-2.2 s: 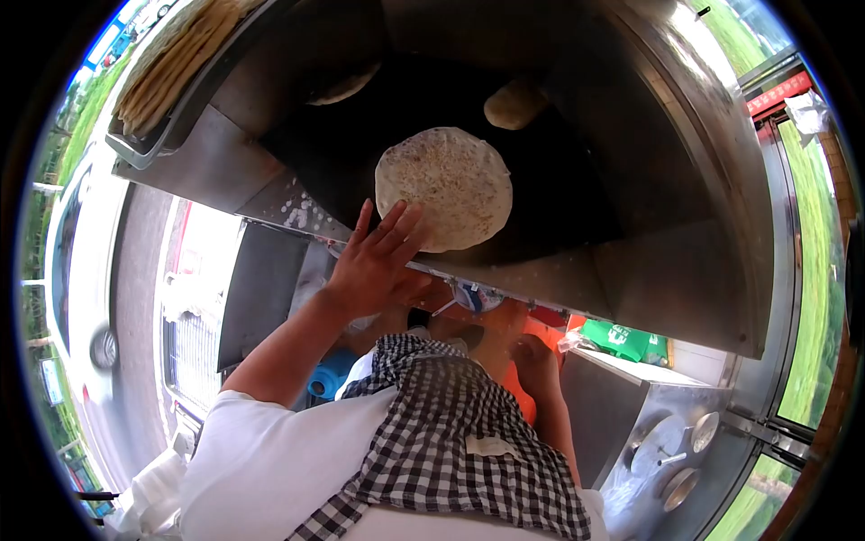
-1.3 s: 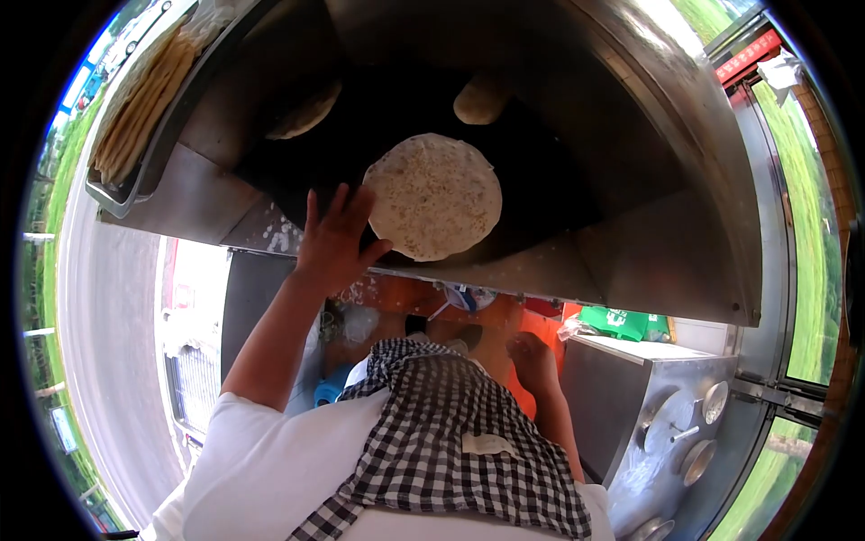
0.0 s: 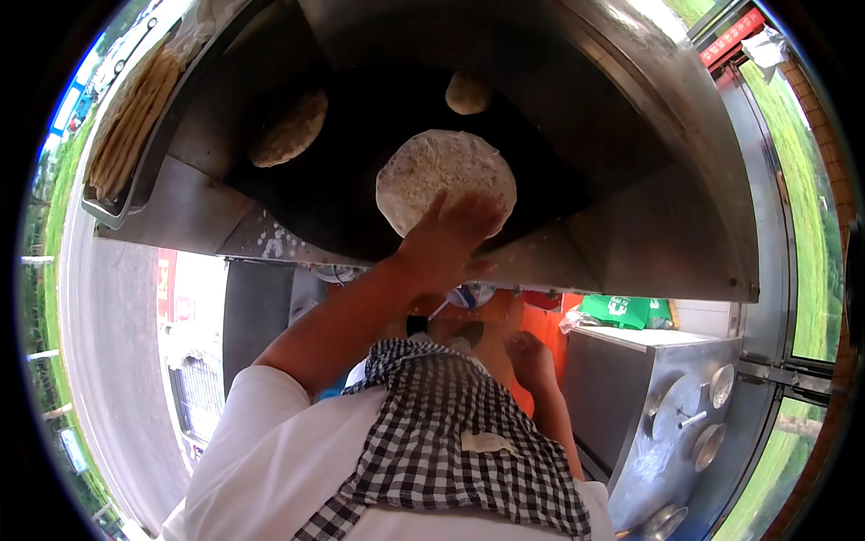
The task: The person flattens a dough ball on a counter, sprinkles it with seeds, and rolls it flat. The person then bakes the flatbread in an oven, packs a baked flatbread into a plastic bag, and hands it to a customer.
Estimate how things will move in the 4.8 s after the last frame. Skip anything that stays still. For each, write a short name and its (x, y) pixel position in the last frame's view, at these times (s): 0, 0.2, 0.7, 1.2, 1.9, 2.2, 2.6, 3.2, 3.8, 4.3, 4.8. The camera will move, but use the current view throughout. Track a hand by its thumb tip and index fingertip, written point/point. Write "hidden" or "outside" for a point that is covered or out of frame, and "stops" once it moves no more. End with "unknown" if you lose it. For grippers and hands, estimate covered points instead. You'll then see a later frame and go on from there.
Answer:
pale raw flatbread: (445, 183) (452, 189) (488, 191) stops
left hand: (487, 264)/(495, 210) (452, 229)/(440, 175) (436, 230)/(418, 178) (428, 246)/(412, 196) (419, 284)/(400, 243) (414, 287)/(397, 244) (363, 305)/(345, 266) (345, 329)/(327, 293) (442, 364)/(433, 331) (432, 380)/(418, 350) (324, 289)/(299, 258)
right hand: (509, 341)/(511, 336) (513, 342)/(517, 341) (517, 338)/(519, 335) (527, 339)/(528, 337) (539, 339)/(537, 333) (545, 341)/(546, 337) (524, 361)/(525, 355) (514, 376)/(521, 369) (558, 395)/(561, 390) (560, 403)/(561, 398) (539, 393)/(544, 387)

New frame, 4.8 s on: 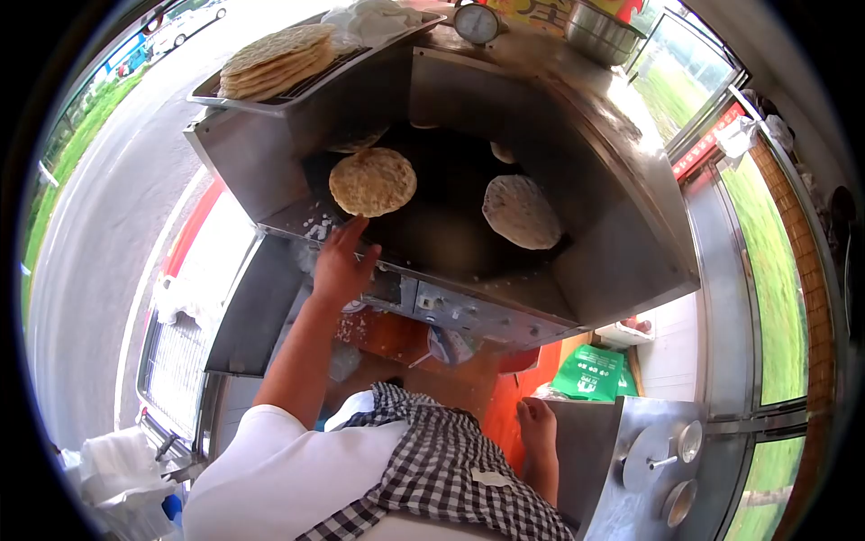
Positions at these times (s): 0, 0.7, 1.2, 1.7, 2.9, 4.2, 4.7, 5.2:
golden flatbread with notched edge: (373, 181) (428, 205) (450, 214) (468, 219) (499, 202) stops
round golden flatbread: (357, 139) (357, 139) (357, 139) (357, 139) (357, 139) (356, 163) (408, 200) (414, 211)
left hand: (374, 250)/(364, 221) (420, 225)/(413, 216) (452, 239)/(448, 228) (455, 237)/(456, 227) (385, 238)/(381, 219) (380, 164)/(369, 148) (403, 206)/(404, 200) (402, 222)/(405, 211)
right hand: (520, 405)/(524, 403) (496, 419)/(500, 420) (501, 416)/(505, 418) (507, 415)/(511, 416) (514, 415)/(518, 414) (505, 409)/(510, 411) (500, 409)/(503, 411) (497, 407)/(502, 408)

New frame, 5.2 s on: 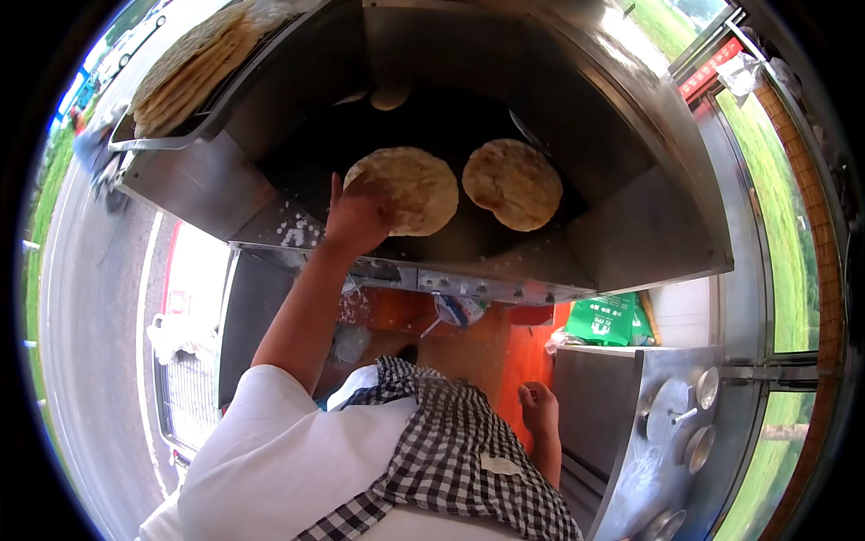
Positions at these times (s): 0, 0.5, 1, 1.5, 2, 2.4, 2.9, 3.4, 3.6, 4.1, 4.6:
round golden flatbread: (401, 191) (412, 197) (420, 205) (459, 211) stops
left hand: (390, 211)/(391, 198) (405, 215)/(407, 195) (405, 224)/(409, 202) (355, 225)/(346, 201) (349, 245)/(338, 222) (364, 259)/(354, 237) (392, 278)/(382, 254) (407, 300)/(398, 275) (407, 314)/(396, 287) (403, 299)/(396, 272) (402, 304)/(401, 274)
right hand: (522, 388)/(527, 387) (528, 393)/(531, 392) (537, 396)/(540, 394) (539, 397)/(542, 395) (542, 396)/(546, 393) (548, 398)/(550, 396) (556, 404)/(558, 401) unknown

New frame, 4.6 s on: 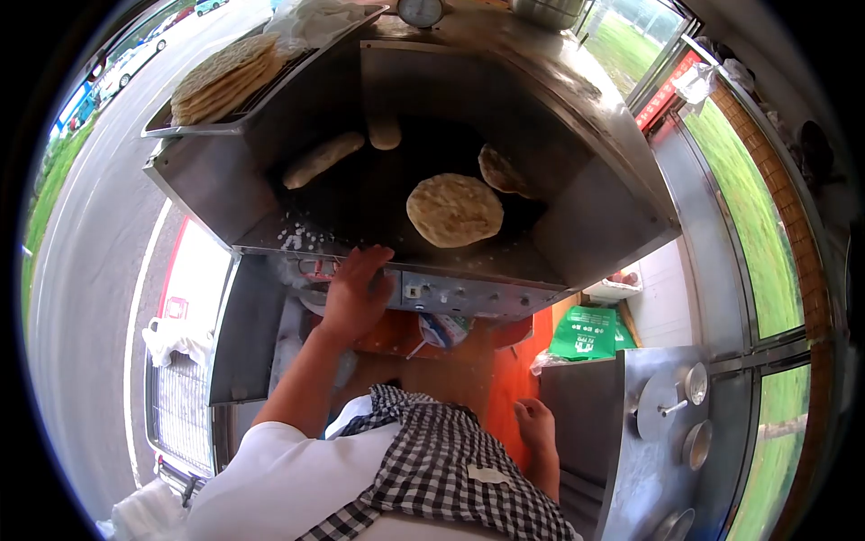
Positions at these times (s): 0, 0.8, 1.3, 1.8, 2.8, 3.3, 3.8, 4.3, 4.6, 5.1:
left hand: (389, 280)/(388, 253) (442, 344)/(453, 323) (454, 378)/(461, 357) (498, 409)/(505, 390) (547, 423)/(562, 414) (594, 478)/(605, 472) (616, 526)/(624, 523) outside/(641, 540) outside outside
right hand: (517, 406)/(520, 406) (513, 429)/(515, 429) (538, 431)/(539, 429) (554, 449)/(554, 448) (549, 513)/(547, 513) outside outside outside outside outside

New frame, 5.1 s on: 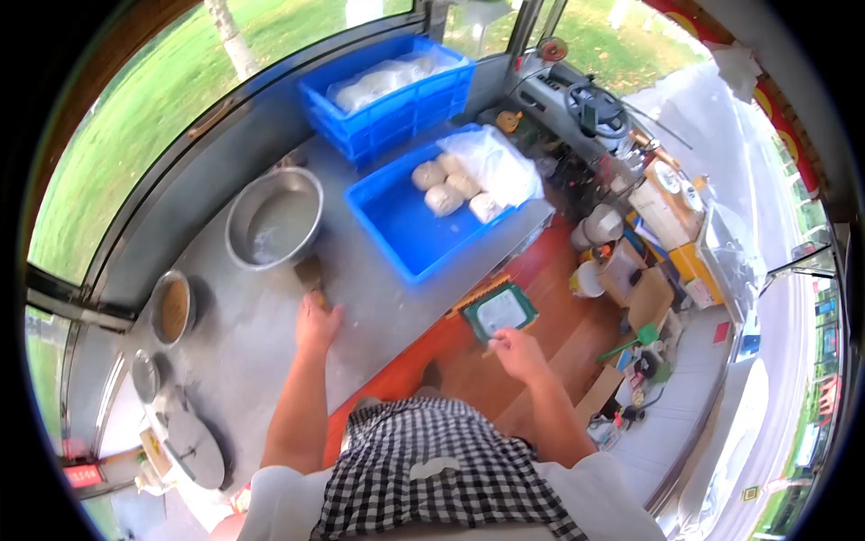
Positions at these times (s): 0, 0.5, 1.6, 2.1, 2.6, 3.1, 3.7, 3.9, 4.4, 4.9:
wooden-handled metal scraper: (314, 285) (317, 306) (289, 215) (436, 190) (465, 147) (440, 152) (431, 157) (429, 158) (429, 162) (430, 152)
left hand: (335, 310)/(313, 299) (310, 327)/(302, 313) (293, 221)/(297, 216) (451, 195)/(446, 194) (450, 197)/(441, 179) (452, 196)/(443, 178) (455, 201)/(444, 179) stops
right hand: (490, 344)/(496, 339) (473, 305)/(480, 302) (467, 216)/(469, 212) (460, 191)/(454, 196) (479, 147)/(478, 142) (449, 145)/(446, 139) (436, 149)/(434, 145) (434, 149)/(433, 146) (432, 154)/(432, 153) (434, 140)/(433, 142)

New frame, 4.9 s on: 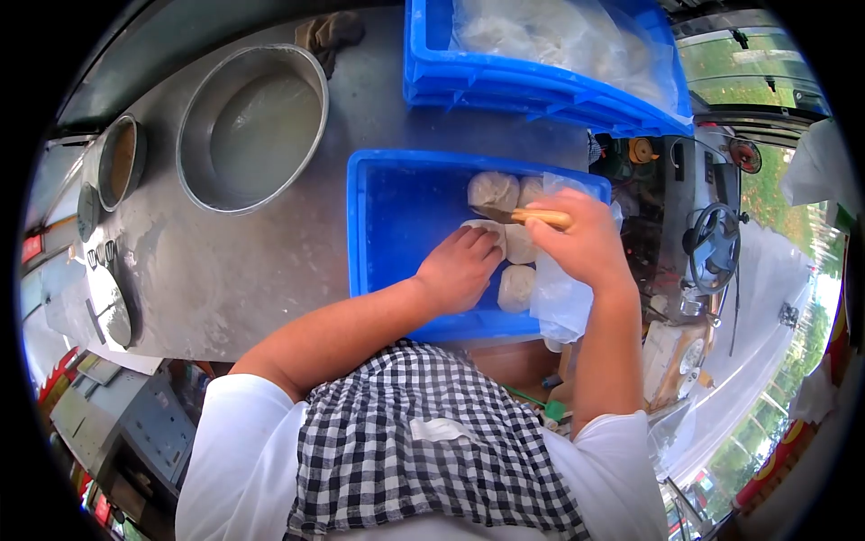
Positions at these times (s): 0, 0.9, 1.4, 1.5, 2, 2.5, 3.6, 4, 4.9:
wooden-handled metal scraper: (518, 215) (547, 256) (540, 256) (539, 256) (536, 253) (546, 249) (485, 284) (441, 284) (336, 211)
dough ball: (485, 238) (486, 237) (486, 238) (485, 238) (484, 238) (480, 239) (380, 227) (246, 130) (270, 142)
left hand: (485, 278)/(496, 253) (485, 270)/(502, 252) (481, 269)/(495, 253) (480, 269)/(494, 254) (475, 271)/(492, 252) (464, 264)/(471, 221) (392, 226)/(395, 211) (249, 143)/(234, 126) (265, 162)/(243, 126)
right hand: (536, 225)/(534, 213) (564, 262)/(570, 255) (553, 264)/(560, 256) (553, 264)/(560, 256) (546, 259)/(555, 252) (562, 248)/(559, 246) (517, 297)/(511, 277) (471, 301)/(472, 283) (361, 216)/(371, 202)

